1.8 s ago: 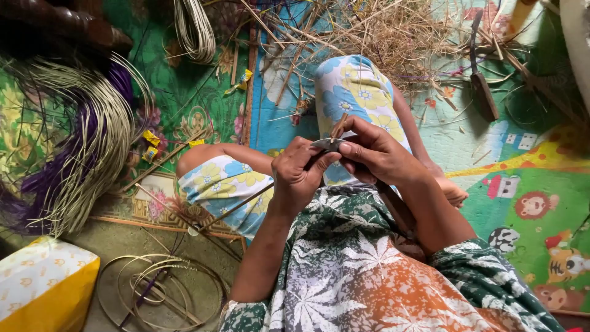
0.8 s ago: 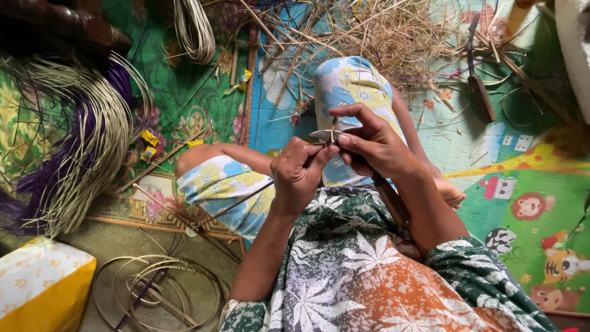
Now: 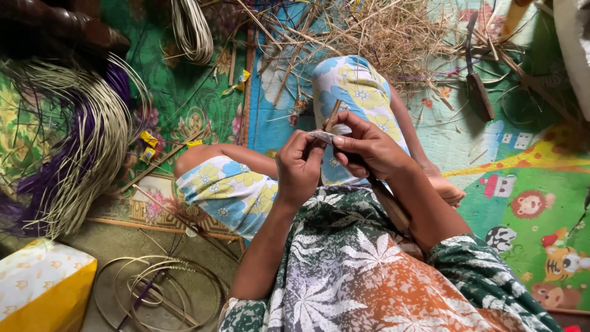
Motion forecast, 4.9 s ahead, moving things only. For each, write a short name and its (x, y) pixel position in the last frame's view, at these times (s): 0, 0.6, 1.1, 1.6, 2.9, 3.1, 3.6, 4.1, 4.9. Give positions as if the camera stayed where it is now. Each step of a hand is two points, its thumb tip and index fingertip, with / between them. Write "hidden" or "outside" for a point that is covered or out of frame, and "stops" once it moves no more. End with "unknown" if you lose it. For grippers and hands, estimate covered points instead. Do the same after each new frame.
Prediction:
curved knife with wooden handle: (367, 173) (367, 173) (368, 173) (368, 172) (371, 169) (371, 168) (393, 163) (369, 175) (369, 177)
thin bamboo strip: (297, 173) (295, 175) (290, 180) (294, 177) (286, 194) (283, 197) (294, 180) (270, 197) (263, 195)
left hand: (323, 138)/(325, 142) (333, 143)/(330, 146) (336, 146)/(332, 145) (338, 143)/(333, 144) (344, 139)/(336, 145) (345, 139)/(329, 146) (324, 141)/(326, 127) (330, 145)/(326, 149) (323, 147)/(328, 143)
right hand: (339, 137)/(334, 121) (339, 137)/(333, 126) (341, 137)/(334, 126) (341, 136)/(335, 127) (347, 133)/(338, 104) (347, 132)/(336, 112) (374, 101)/(353, 83) (341, 141)/(334, 133) (341, 143)/(332, 133)

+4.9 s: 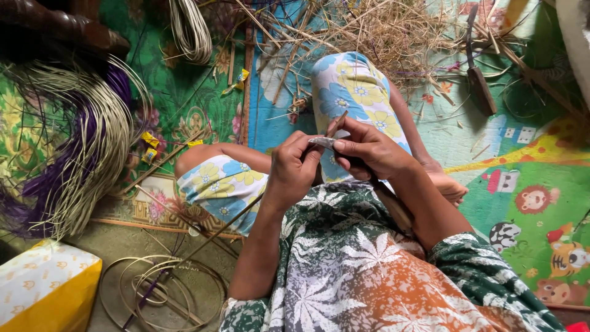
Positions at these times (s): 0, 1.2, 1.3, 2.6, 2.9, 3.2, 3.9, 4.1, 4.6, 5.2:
curved knife with wooden handle: (369, 174) (374, 169) (374, 169) (374, 176) (370, 175) (370, 177) (371, 173) (373, 172) (386, 164) (367, 177)
thin bamboo strip: (262, 194) (271, 182) (271, 182) (267, 191) (266, 187) (267, 185) (267, 180) (268, 180) (271, 188) (272, 202)
left hand: (322, 146)/(327, 141) (344, 139)/(326, 150) (343, 137)/(327, 149) (330, 143)/(333, 140) (328, 144)/(331, 141) (334, 150)/(329, 144) (342, 144)/(324, 154) (342, 143)/(324, 154) (343, 145)/(328, 160) (328, 147)/(327, 150)
right hand: (340, 141)/(331, 130) (347, 131)/(340, 124) (348, 130)/(340, 121) (346, 140)/(333, 124) (340, 142)/(332, 132) (340, 142)/(331, 134) (342, 136)/(335, 136) (344, 133)/(337, 131) (365, 105)/(365, 84) (339, 141)/(328, 127)

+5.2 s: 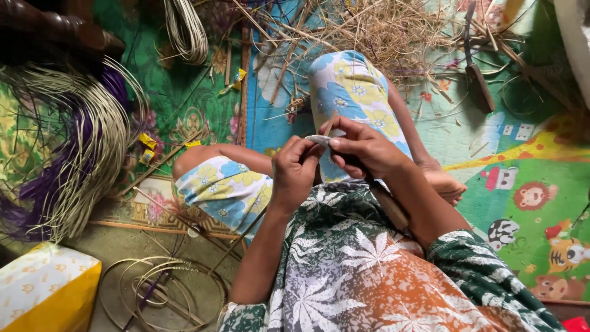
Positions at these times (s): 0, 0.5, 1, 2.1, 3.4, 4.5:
thin bamboo strip: (269, 203) (266, 205) (271, 199) (269, 207) (263, 195) (267, 189)
right hand: (335, 140)/(325, 126) (332, 140)/(325, 128) (331, 136)/(326, 133) (340, 142)/(330, 132) (331, 144)/(324, 133) (332, 131)/(324, 110)

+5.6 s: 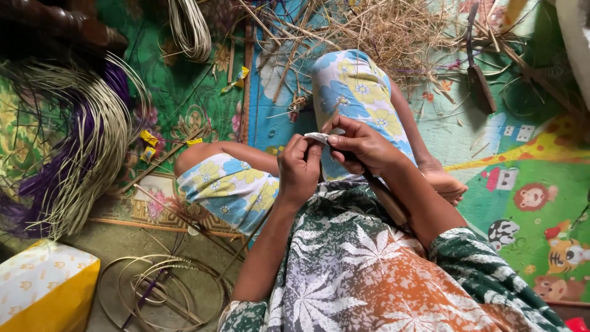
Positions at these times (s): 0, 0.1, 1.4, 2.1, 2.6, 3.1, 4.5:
curved knife with wooden handle: (364, 172) (362, 171) (315, 159) (275, 193) (264, 194) (298, 173) (432, 110)
thin bamboo strip: (275, 201) (276, 201) (302, 175) (191, 239) stops
left hand: (322, 139)/(322, 148) (321, 139)/(321, 148) (303, 175)/(307, 180) (194, 232)/(187, 232) (171, 202)/(154, 205) (269, 122)/(260, 109) (306, 145)/(305, 142)
right hand: (333, 136)/(328, 129) (332, 134)/(329, 128) (368, 78)/(379, 58) (344, 93)/(333, 98) (343, 92)/(330, 94) (345, 97)/(338, 99) (428, 69)/(425, 73)

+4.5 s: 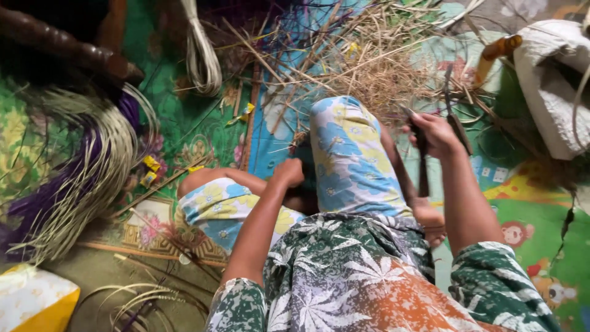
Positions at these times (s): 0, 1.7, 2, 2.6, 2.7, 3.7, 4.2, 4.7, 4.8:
curved knife with wooden handle: (421, 148) (503, 142) (503, 142) (503, 142) (498, 142) (461, 142) (491, 135) (540, 109) (534, 117)
long wide bamboo strip: hidden (575, 105) outside (381, 79) (370, 82) (361, 89) (359, 95) (358, 103) (357, 104)
left hand: (299, 176)/(298, 173) (294, 151)/(289, 141) (307, 144)/(301, 133) (359, 126)/(367, 126) (348, 130)/(356, 133) (323, 148)/(324, 149) (340, 146)/(340, 151) (338, 144)/(340, 150) (336, 143)/(337, 152)
right hand: (412, 114)/(410, 118) (575, 126)/outside outside (424, 30)/(417, 23) (453, 46)/(454, 21) (457, 156)/(460, 145) (489, 134)/(489, 134) (494, 134)/(544, 113) (495, 133)/(531, 129)

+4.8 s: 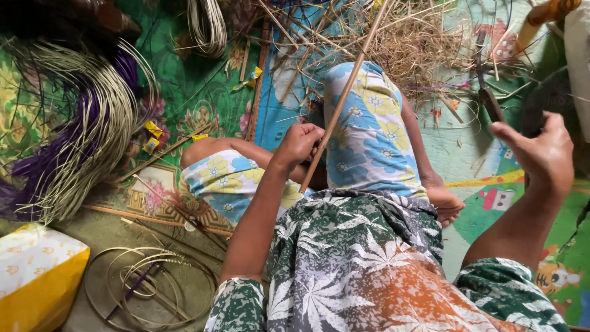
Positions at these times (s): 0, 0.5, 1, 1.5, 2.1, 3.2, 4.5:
curved knife with wooden handle: (539, 115) (473, 113) (418, 109) (402, 111) (395, 97) (363, 105) (383, 89)
long wide bamboo strip: (346, 90) (344, 89) (336, 134) (312, 180) (309, 175) (310, 186) (330, 186)
left hand: (321, 132)/(322, 141) (325, 141)/(327, 140) (286, 184)/(291, 181) (284, 214)/(285, 200) (315, 168)/(326, 172) (308, 187)/(321, 194) (308, 212)/(320, 190)
right hand: (496, 129)/(538, 126) (456, 120)/(459, 117) (419, 62)/(424, 56) (410, 73)/(419, 79) (380, 92)/(388, 93) (343, 103)/(353, 114) (380, 68)/(381, 77)

